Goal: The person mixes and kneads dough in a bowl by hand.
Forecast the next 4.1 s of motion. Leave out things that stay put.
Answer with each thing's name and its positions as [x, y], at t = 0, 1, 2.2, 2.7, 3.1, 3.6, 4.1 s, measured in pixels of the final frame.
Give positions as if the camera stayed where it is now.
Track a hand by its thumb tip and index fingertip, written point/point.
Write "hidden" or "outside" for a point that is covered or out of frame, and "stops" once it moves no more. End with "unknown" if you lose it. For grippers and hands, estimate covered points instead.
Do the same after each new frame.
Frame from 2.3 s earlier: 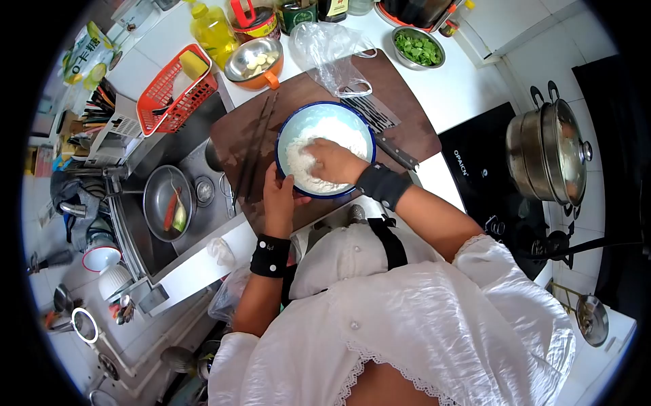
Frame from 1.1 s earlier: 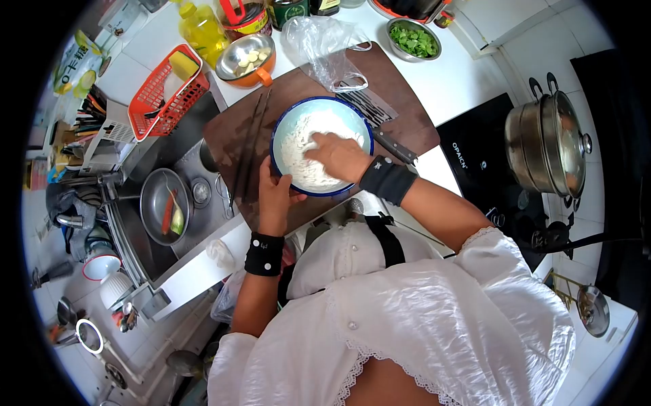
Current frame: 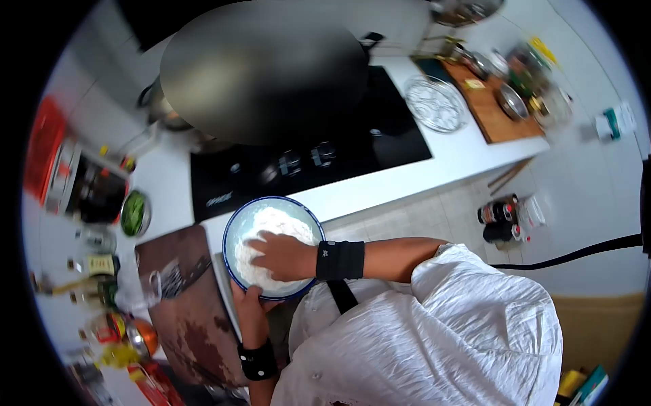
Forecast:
blue-rimmed enamel bowl: [274, 248] [459, 178] [406, 162] [416, 135] stops
crumbly white flour dough: [270, 249] [450, 182] [401, 167] [411, 141] [411, 132] [408, 136] [408, 138]
left hand: [259, 289]/[245, 263] [447, 187]/[438, 171] [391, 177]/[380, 166] [405, 150]/[392, 142] [405, 146]/[390, 138] [404, 149]/[391, 141] [405, 150]/[390, 143]
right hand: [273, 272]/[256, 263] [454, 181]/[452, 180] [414, 169]/[405, 159] [416, 149]/[409, 140] [409, 140]/[403, 127] [407, 153]/[398, 141] [422, 153]/[410, 141]

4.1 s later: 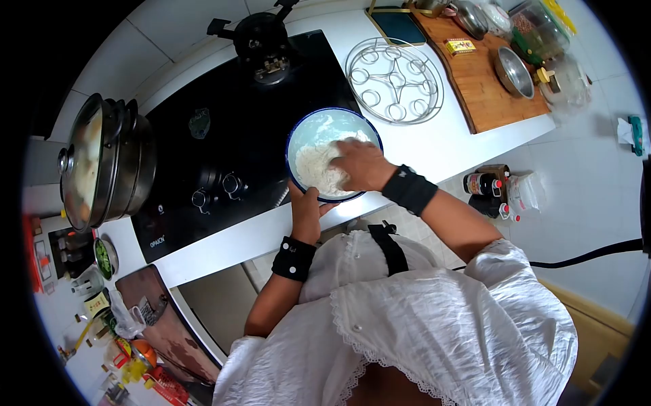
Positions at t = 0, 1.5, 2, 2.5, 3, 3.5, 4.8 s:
blue-rimmed enamel bowl: [334, 154] [333, 153] [334, 154] [323, 156] [308, 161] [304, 163] [308, 160]
crumbly white flour dough: [329, 162] [332, 155] [329, 158] [319, 161] [304, 168] [299, 170] [299, 151]
left hand: [317, 189]/[304, 171] [316, 188]/[303, 169] [317, 188]/[303, 169] [307, 192]/[293, 174] [295, 197]/[281, 180] [286, 203]/[262, 192] [305, 155]/[309, 147]
right hand: [347, 185]/[332, 165] [329, 174]/[318, 168] [354, 170]/[334, 145] [322, 185]/[301, 156] [340, 177]/[309, 152] [311, 161]/[301, 136] [303, 159]/[297, 150]

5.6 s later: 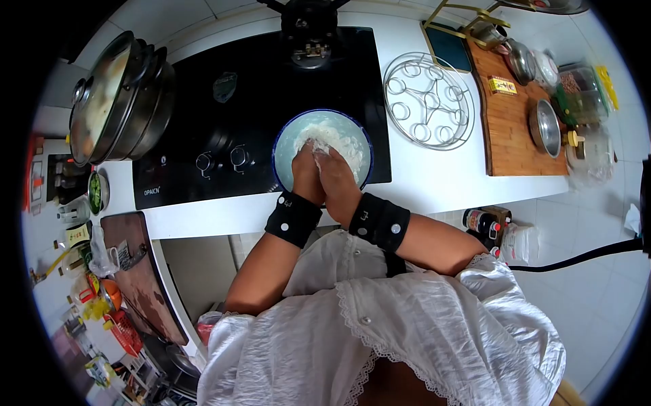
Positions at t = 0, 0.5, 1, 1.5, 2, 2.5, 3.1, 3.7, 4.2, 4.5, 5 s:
left hand: [316, 145]/[329, 144] [311, 141]/[328, 144] [311, 144]/[328, 143] [317, 146]/[332, 144] [320, 145]/[333, 143] [336, 172]/[333, 147] [330, 189]/[322, 144] [320, 164]/[313, 136] [316, 144]/[308, 131] [310, 140]/[314, 136] [316, 146]/[321, 138]
right hand: [312, 176]/[312, 154] [312, 163]/[309, 147] [308, 171]/[313, 144] [315, 168]/[317, 138] [311, 159]/[316, 142] [332, 135]/[326, 131] [340, 178]/[330, 143] [334, 157]/[329, 130] [324, 151]/[321, 135] [320, 144]/[318, 137] [322, 146]/[313, 137]

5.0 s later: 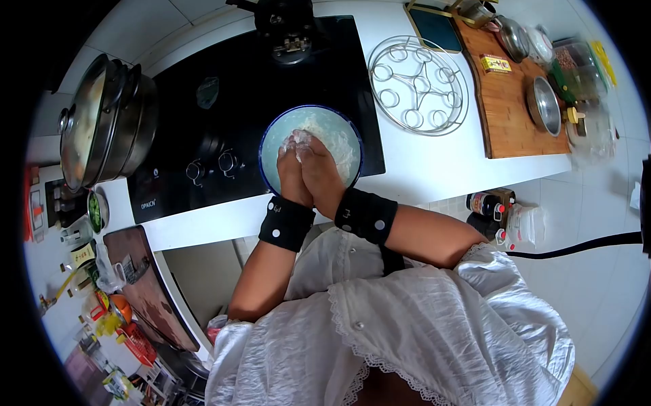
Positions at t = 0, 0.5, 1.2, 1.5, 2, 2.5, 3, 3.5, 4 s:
crumbly white flour dough: [316, 143] [310, 142] [314, 145] [307, 142] [309, 144] [302, 141] [312, 140] [315, 144] [306, 147]
right hand: [305, 144]/[296, 136] [300, 149]/[292, 137] [296, 156]/[292, 144] [303, 145]/[298, 138] [305, 152]/[296, 145] [311, 137]/[301, 132] [304, 149]/[296, 140] [302, 149]/[295, 140] [307, 142]/[304, 124]

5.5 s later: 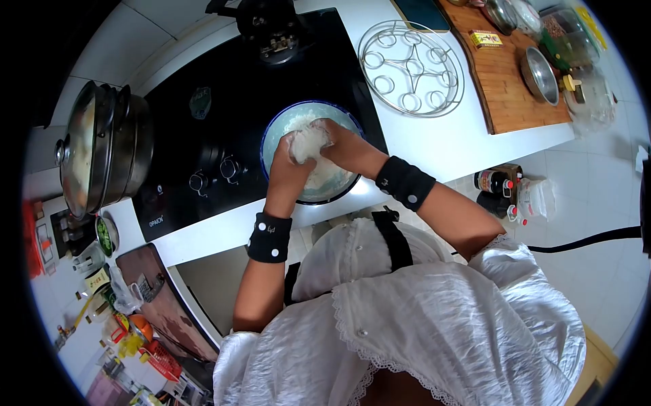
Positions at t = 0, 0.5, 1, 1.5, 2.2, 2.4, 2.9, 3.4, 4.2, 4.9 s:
left hand: [312, 159]/[302, 134] [296, 134]/[299, 131] [295, 138]/[307, 134] [302, 142]/[315, 136] [295, 144]/[306, 140] [299, 140]/[314, 138] [300, 142]/[314, 143] [300, 143]/[315, 139] [299, 141]/[318, 134] [290, 142]/[307, 137]
right hand: [321, 151]/[319, 125] [325, 154]/[312, 130] [310, 141]/[312, 132] [310, 141]/[304, 133] [303, 150]/[297, 139] [302, 144]/[299, 130] [307, 136]/[301, 128] [309, 136]/[302, 130] [310, 139]/[305, 127] [302, 157]/[297, 141]

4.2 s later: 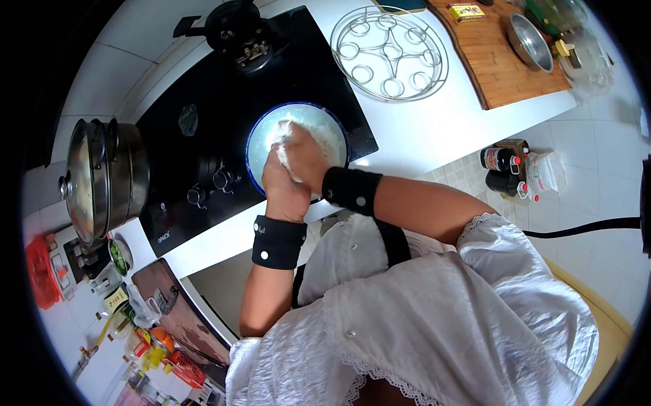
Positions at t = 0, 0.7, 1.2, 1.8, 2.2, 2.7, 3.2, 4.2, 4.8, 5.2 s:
crumbly white flour dough: [291, 140] [300, 143] [295, 158] [297, 145] [293, 147] [297, 152] [292, 140] [287, 139] [287, 138] [295, 143]
left hand: [275, 145]/[294, 135] [269, 147]/[286, 140] [272, 148]/[278, 137] [312, 178]/[287, 147] [293, 163]/[279, 144] [276, 139]/[277, 136] [272, 134]/[292, 127] [283, 148]/[292, 140] [279, 150]/[290, 141] [287, 146]/[292, 145]
right hand: [288, 141]/[283, 130] [282, 160]/[276, 145] [295, 126]/[297, 130] [321, 162]/[309, 139] [311, 151]/[305, 129] [305, 151]/[301, 128] [284, 151]/[288, 137] [292, 136]/[285, 131] [289, 135]/[281, 128] [280, 159]/[275, 146]

